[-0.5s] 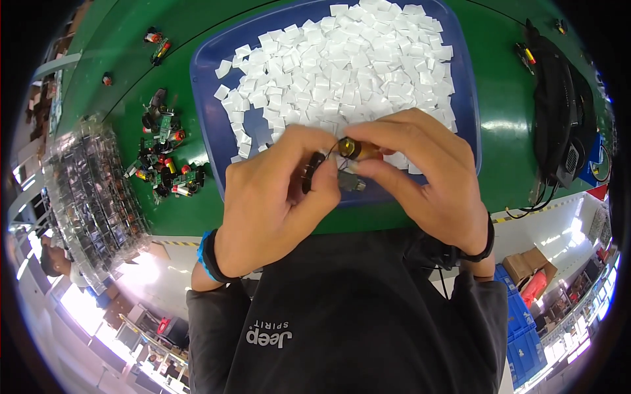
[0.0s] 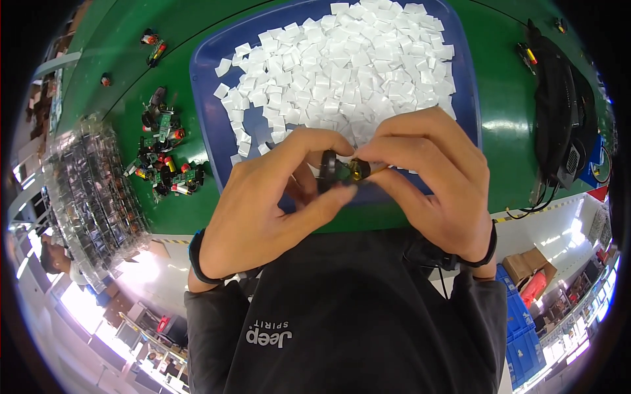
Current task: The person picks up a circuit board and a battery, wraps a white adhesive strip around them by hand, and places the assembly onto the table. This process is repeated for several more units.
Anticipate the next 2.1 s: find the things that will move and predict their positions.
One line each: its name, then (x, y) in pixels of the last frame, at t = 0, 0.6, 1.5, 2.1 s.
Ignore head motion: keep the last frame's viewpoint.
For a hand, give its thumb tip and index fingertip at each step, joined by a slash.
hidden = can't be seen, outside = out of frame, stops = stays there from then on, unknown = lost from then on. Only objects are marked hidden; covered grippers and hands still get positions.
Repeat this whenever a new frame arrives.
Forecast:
green circuit board with black round plug cap: (339, 172) (356, 163) (353, 158) (349, 153)
red, yellow and silver cylindrical battery: (365, 169) (362, 202) (372, 164) (354, 170)
left hand: (339, 190)/(339, 149) (330, 189)/(342, 140) (342, 184)/(355, 142) (340, 184)/(337, 134)
right hand: (375, 174)/(375, 141) (378, 204)/(380, 191) (390, 161)/(399, 154) (358, 197)/(382, 166)

